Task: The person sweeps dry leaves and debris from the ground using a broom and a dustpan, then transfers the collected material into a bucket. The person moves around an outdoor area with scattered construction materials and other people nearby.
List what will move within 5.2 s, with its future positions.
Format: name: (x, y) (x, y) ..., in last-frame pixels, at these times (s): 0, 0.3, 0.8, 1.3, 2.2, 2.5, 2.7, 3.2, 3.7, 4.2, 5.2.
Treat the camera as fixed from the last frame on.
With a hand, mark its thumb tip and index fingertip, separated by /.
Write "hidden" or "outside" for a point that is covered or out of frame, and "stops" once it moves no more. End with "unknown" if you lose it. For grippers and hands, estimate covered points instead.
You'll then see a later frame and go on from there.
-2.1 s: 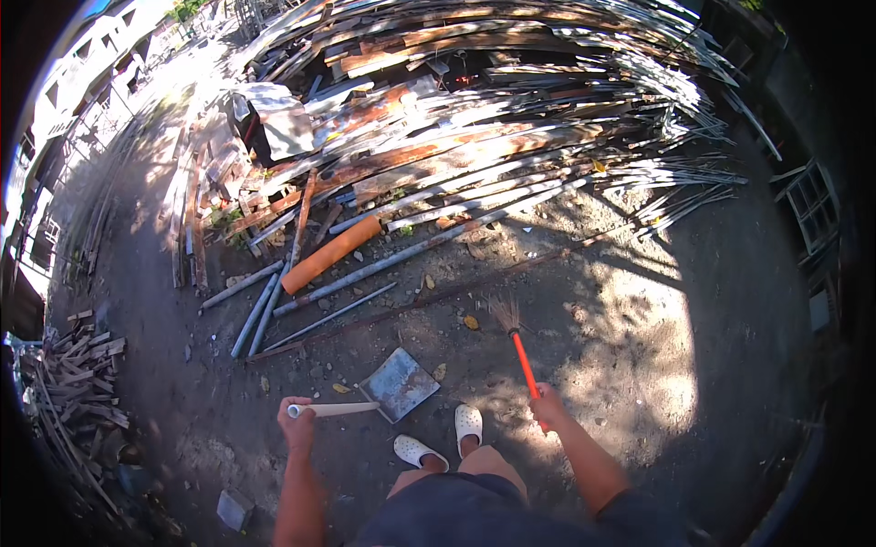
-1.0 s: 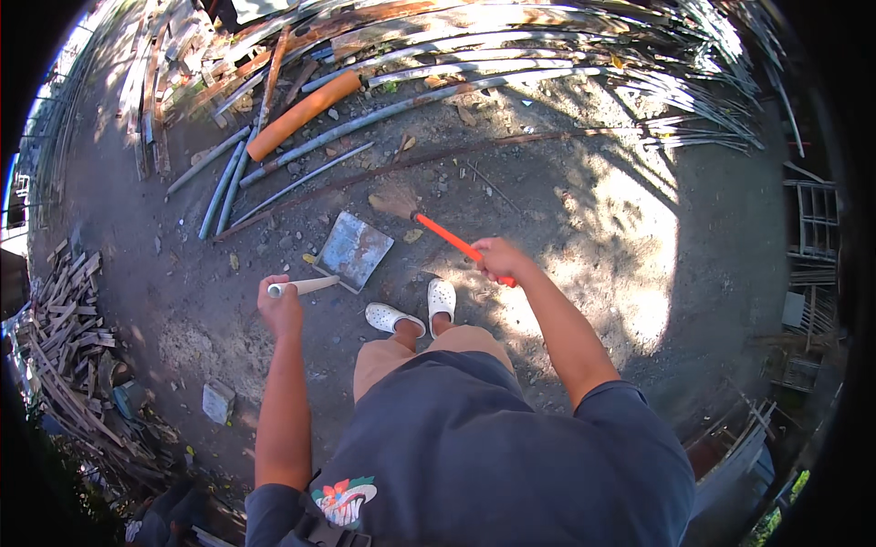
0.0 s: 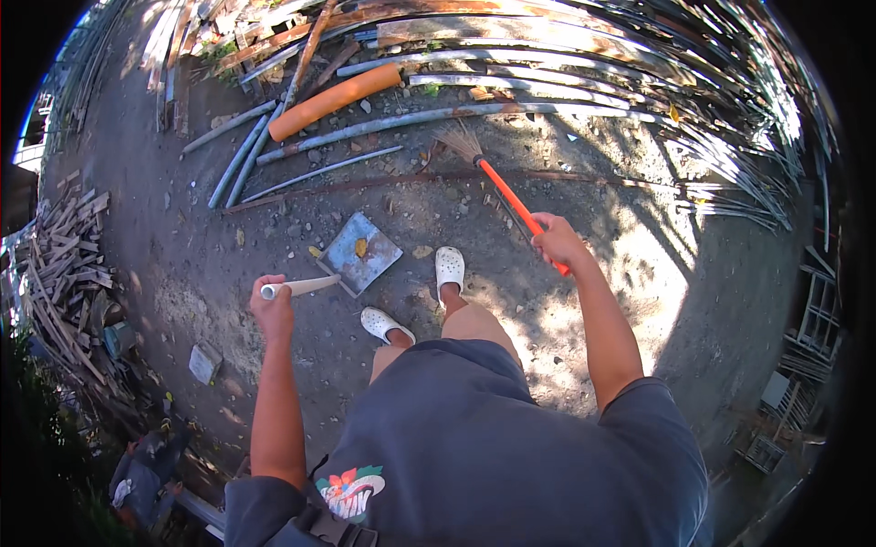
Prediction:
stick broom with orange handle: (500, 186) (449, 217) (425, 229) (385, 281) (326, 276) (293, 316) (300, 318) (297, 335) (316, 361) (433, 346) (355, 426)
metal dustpan with long white handle: (353, 260) (348, 259) (338, 262) (310, 283) (236, 344) (228, 348) (226, 354) (237, 367) (251, 379) (290, 401) (318, 475)
left hand: (285, 290)/(281, 281) (288, 282)/(284, 273) (292, 279)/(287, 272) (282, 298)/(277, 291) (212, 384)/(207, 380) (215, 376)/(210, 371) (219, 388)/(214, 384) (233, 413)/(228, 411) (247, 419)/(241, 416) (267, 471)/(259, 469) (317, 481)/(312, 480)
right hand: (535, 242)/(530, 221) (504, 263)/(492, 241) (469, 278)/(461, 254) (446, 325)/(438, 304) (369, 323)/(368, 298) (337, 346)/(327, 325) (354, 365)/(350, 340) (346, 367)/(345, 346) (370, 385)/(366, 365) (467, 390)/(469, 367) (410, 445)/(399, 427)

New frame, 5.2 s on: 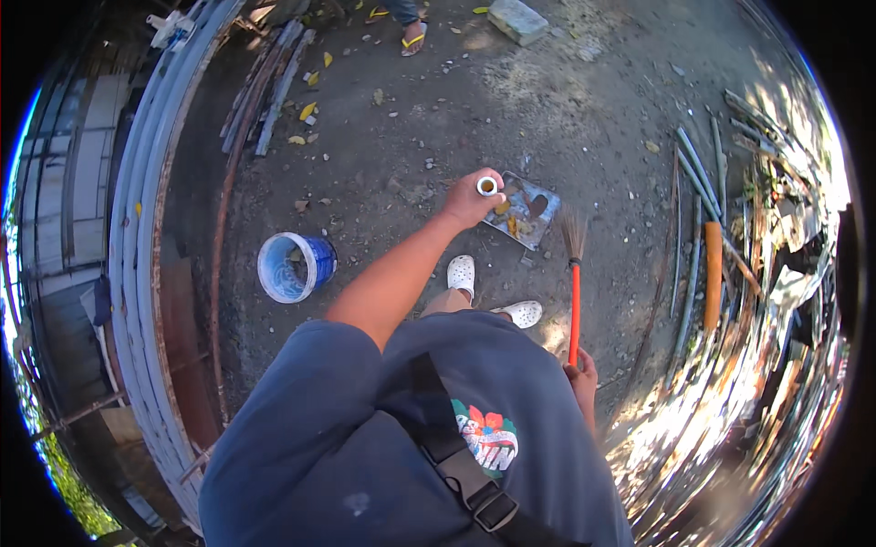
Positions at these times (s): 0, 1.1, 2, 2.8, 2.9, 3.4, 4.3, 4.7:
stick broom with orange handle: (575, 287) (474, 168) (398, 147) (318, 56) (311, 44) (298, 51) (273, 57) (263, 89)
metal dustpan with long white handle: (520, 209) (187, 277) (179, 244) (193, 119) (219, 113) (256, 112) (258, 120) (257, 122)
left hand: (502, 197)/(499, 187) (168, 199)/(161, 202) (168, 207)/(168, 210) (118, 168)/(116, 172) (157, 163)/(153, 167) (245, 144)/(239, 147) (247, 155)/(241, 160) (247, 153)/(241, 158)
right hand: (567, 364)/(578, 347) (505, 237)/(512, 217) (426, 220)/(438, 198) (346, 74)/(341, 66) (334, 53)/(332, 51) (325, 35)/(323, 40) (301, 38)/(294, 45) (287, 68)/(289, 74)

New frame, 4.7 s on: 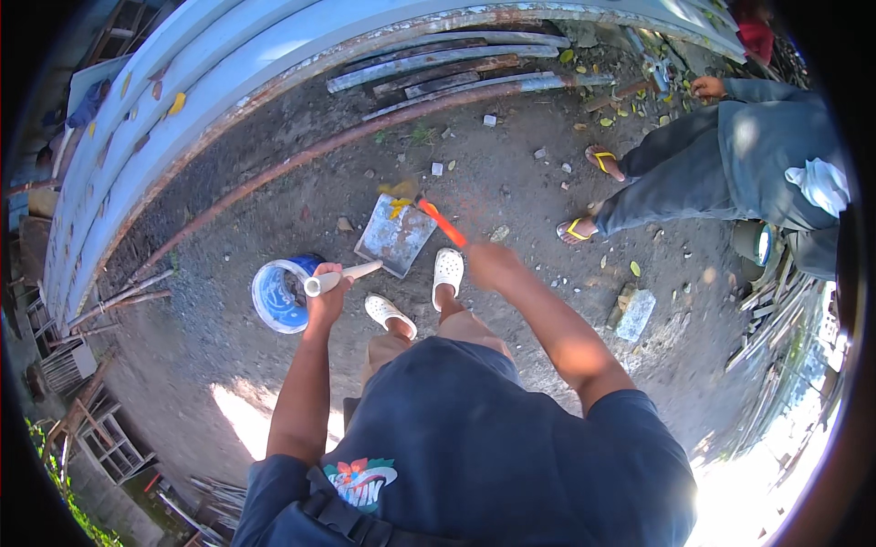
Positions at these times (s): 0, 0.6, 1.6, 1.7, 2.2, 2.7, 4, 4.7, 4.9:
stick broom with orange handle: (441, 223) (449, 277) (530, 286) (523, 303) (418, 302) (340, 262) (361, 353) (399, 368) (405, 390)
metal dustpan with long white handle: (393, 241) (386, 245) (368, 280) (365, 285) (331, 322) (320, 352) (332, 401) (324, 416) (323, 414)
left hand: (349, 279)/(339, 271) (342, 294)/(331, 288) (342, 318)/(333, 309) (339, 321)/(330, 312) (306, 366)/(297, 360) (305, 412)/(295, 409) (322, 428)/(314, 426) (309, 430)/(303, 427) (316, 432)/(309, 429)
right hand: (482, 267)/(476, 257) (501, 313)/(485, 294) (530, 349)/(533, 325) (520, 351)/(524, 329) (466, 357)/(455, 333) (379, 292)/(375, 279) (400, 378)/(395, 366) (432, 402)/(425, 386) (438, 421)/(433, 404)

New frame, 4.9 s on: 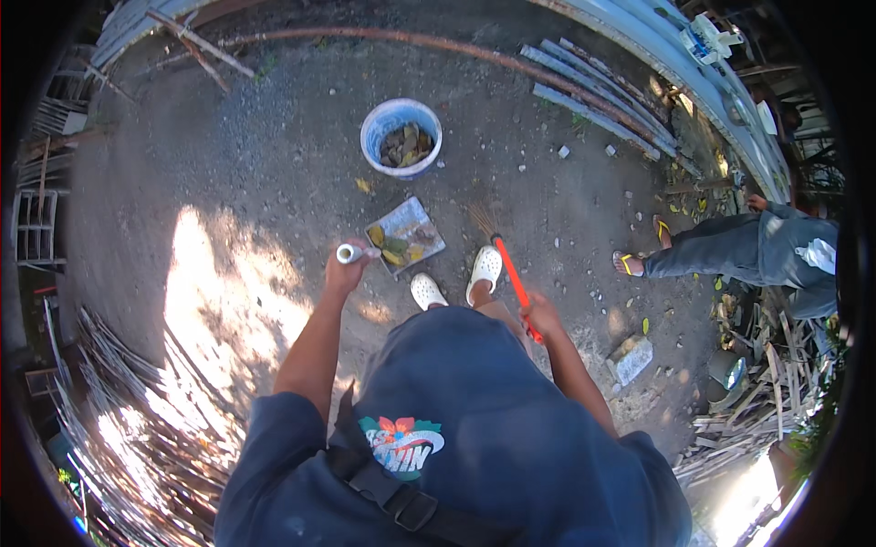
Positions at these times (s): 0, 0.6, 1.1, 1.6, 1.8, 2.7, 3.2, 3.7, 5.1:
stick broom with orange handle: (508, 264) (585, 231) (583, 193) (597, 197) (595, 198) (488, 164) (505, 163) (533, 148) (331, 205)
metal dustpan with long white handle: (401, 238) (434, 213) (471, 88) (422, 59) (444, 88) (467, 93) (479, 99) (428, 108) (299, 235)
left hand: (370, 257)/(360, 251) (284, 79)/(262, 83) outside (556, 60)/(556, 51) (535, 42)/(533, 30) (536, 43)/(531, 33) (543, 50)/(537, 38) outside (286, 248)/(281, 251)
right hand: (524, 312)/(522, 296) (570, 288)/(578, 269) (583, 255)/(585, 236) (590, 267)/(595, 249) (587, 263)/(592, 244) (590, 245)/(573, 227) (594, 243)/(578, 224) (617, 251)/(603, 220) (429, 234)/(420, 222)

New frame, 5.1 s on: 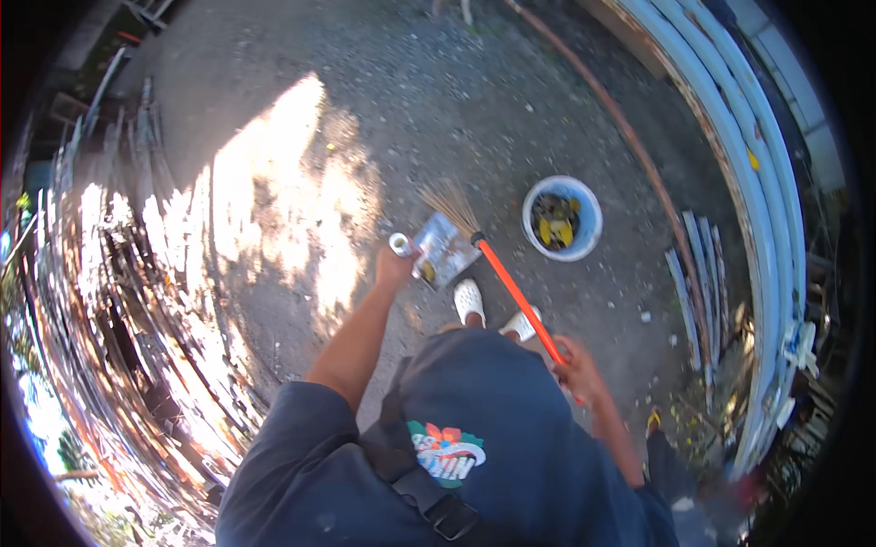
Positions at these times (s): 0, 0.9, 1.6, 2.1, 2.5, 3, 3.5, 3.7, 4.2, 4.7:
stick broom with orange handle: (495, 264) (582, 168) (590, 165) (576, 165) (646, 285) (600, 456) (558, 494) (564, 499) (569, 528) (576, 544)
metal dustpan with long white handle: (439, 252) (484, 243) (498, 231) (484, 248) (481, 275) (499, 289) (609, 338) (639, 367) (689, 430) (686, 462)
blue and white plastic bucket: (561, 219) (561, 219) (552, 222) (533, 231) (566, 310) (570, 401) (561, 437) (568, 444) (584, 476) (598, 501)
left hand: (420, 252)/(412, 250) (415, 290)/(411, 277) (429, 274)/(423, 258) (410, 269)/(408, 255) (412, 260)/(412, 250) (484, 227)/(480, 221) (638, 284)/(638, 277) (677, 316)/(679, 308) (719, 397)/(721, 389) (722, 441)/(725, 436)
right hand: (553, 368)/(551, 348) (610, 261)/(611, 259) (586, 242)/(595, 229) (562, 248)/(570, 249) (585, 339)/(589, 341) (558, 437)/(554, 438) (545, 462)/(541, 463) (550, 470)/(547, 471) (564, 500)/(565, 500) (584, 518)/(583, 520)

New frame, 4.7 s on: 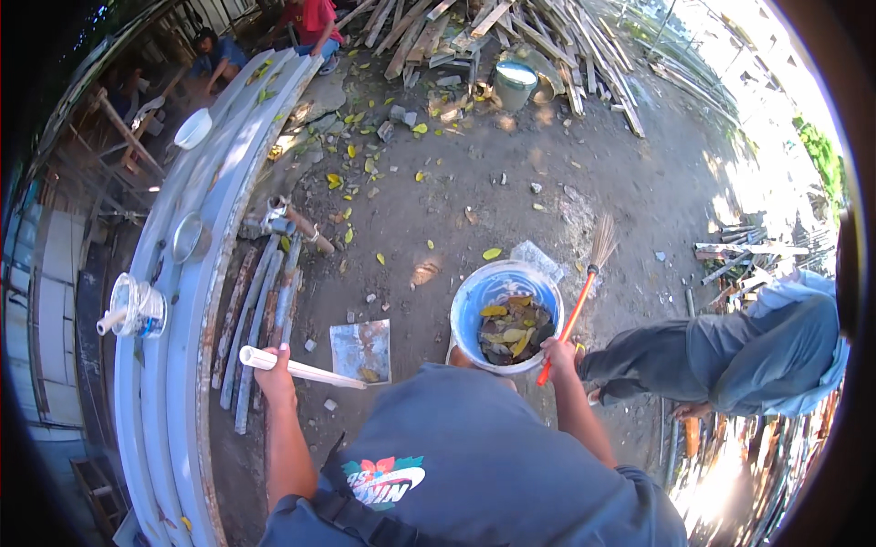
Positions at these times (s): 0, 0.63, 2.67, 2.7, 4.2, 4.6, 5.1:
stick broom with orange handle: (582, 297) (585, 203) hidden hidden (392, 155) (403, 152) (422, 127)
metal dustpan with long white handle: (360, 354) (375, 243) hidden hidden (364, 197) (356, 223) (371, 201)
blue and white plastic bucket: (508, 316) (526, 224) hidden hidden hidden (479, 126) (479, 126)
left hand: (284, 349)/(277, 355) (313, 265)/(306, 273) outside outside (361, 196)/(364, 212) (374, 237)/(349, 267) (382, 239)/(361, 251)
right hand: (545, 344)/(547, 346) (556, 235)/(556, 233) (408, 127)/(407, 129) (406, 129)/(405, 131) (404, 175)/(410, 174) (444, 157)/(451, 156) (489, 140)/(493, 142)

